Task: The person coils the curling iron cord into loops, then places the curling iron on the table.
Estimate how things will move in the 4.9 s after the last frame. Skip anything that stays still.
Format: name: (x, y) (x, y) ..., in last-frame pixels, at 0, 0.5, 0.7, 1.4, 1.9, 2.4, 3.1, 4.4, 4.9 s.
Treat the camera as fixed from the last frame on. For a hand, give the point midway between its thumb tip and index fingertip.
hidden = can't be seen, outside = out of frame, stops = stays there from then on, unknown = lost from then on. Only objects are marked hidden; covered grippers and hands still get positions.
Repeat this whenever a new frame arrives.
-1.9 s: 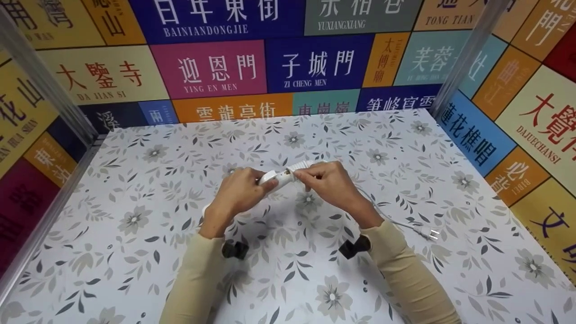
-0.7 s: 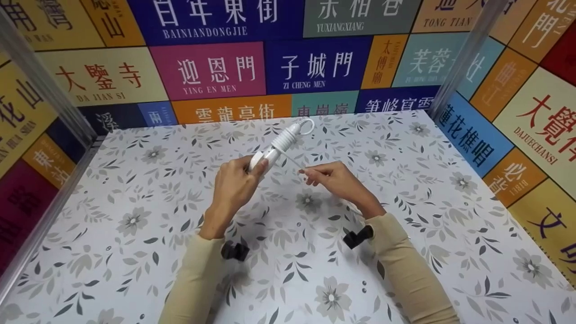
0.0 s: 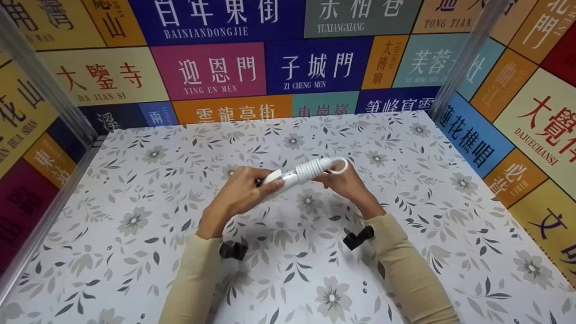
white curling iron with cord: (284, 181) (289, 194) (289, 197) (287, 197) (283, 188) (276, 176) (263, 158) (290, 192) (289, 204)
left hand: (287, 181) (292, 192) (293, 197) (290, 199) (286, 190) (281, 172) (267, 161) (292, 193) (292, 205)
right hand: (319, 173) (316, 171) (317, 174) (309, 174) (304, 173) (302, 168) (305, 170) (322, 178) (315, 178)

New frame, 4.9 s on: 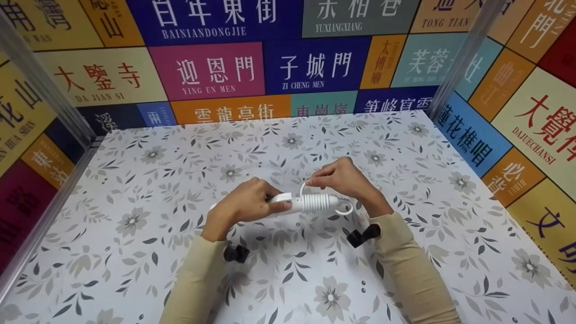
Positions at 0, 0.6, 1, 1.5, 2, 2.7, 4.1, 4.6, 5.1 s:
white curling iron with cord: (288, 203) (286, 199) (284, 193) (280, 184) (277, 176) (271, 167) (284, 198) stops
left hand: (291, 205) (290, 202) (290, 194) (285, 185) (283, 175) (273, 169) (285, 200) (286, 208) (285, 205)

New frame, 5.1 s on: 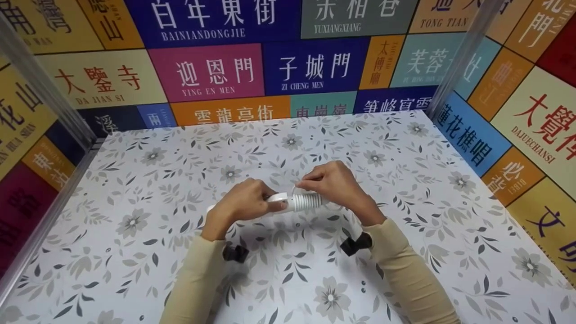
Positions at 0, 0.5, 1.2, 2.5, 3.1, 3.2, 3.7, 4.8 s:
white curling iron with cord: (284, 203) (281, 194) (277, 184) (275, 181) (281, 178) (283, 176) stops
left hand: (284, 206) (284, 197) (282, 184) (279, 178) (288, 174) (290, 173) (293, 167) (292, 165)
right hand: (304, 180) (300, 178) (296, 179) (298, 190) (304, 187) stops

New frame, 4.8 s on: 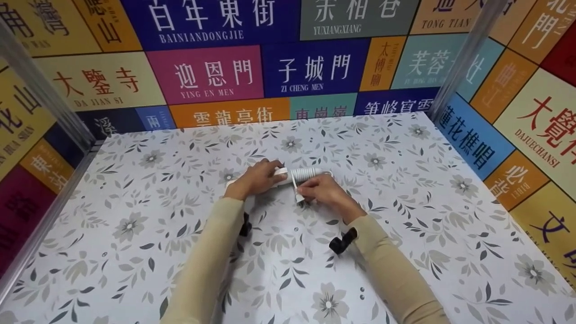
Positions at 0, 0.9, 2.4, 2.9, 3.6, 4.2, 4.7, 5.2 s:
left hand: (291, 168) (287, 172) (285, 175) (283, 178) (284, 178) (284, 176) (278, 175) (279, 175)
right hand: (303, 186) (304, 182) (297, 175) (296, 170) (298, 167) (293, 171) stops

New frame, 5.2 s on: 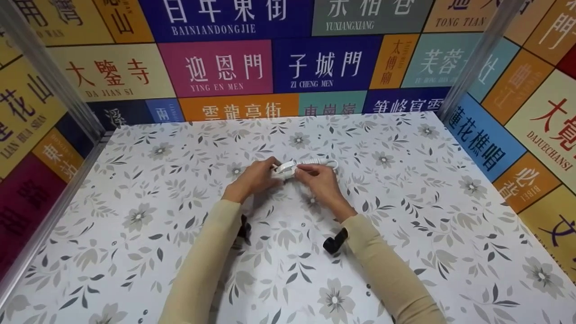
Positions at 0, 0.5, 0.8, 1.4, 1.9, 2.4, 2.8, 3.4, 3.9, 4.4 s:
right hand: (302, 165) (302, 168) (302, 167) (300, 169) (309, 180) (307, 180) (306, 168) (302, 163) (301, 160) (306, 155)

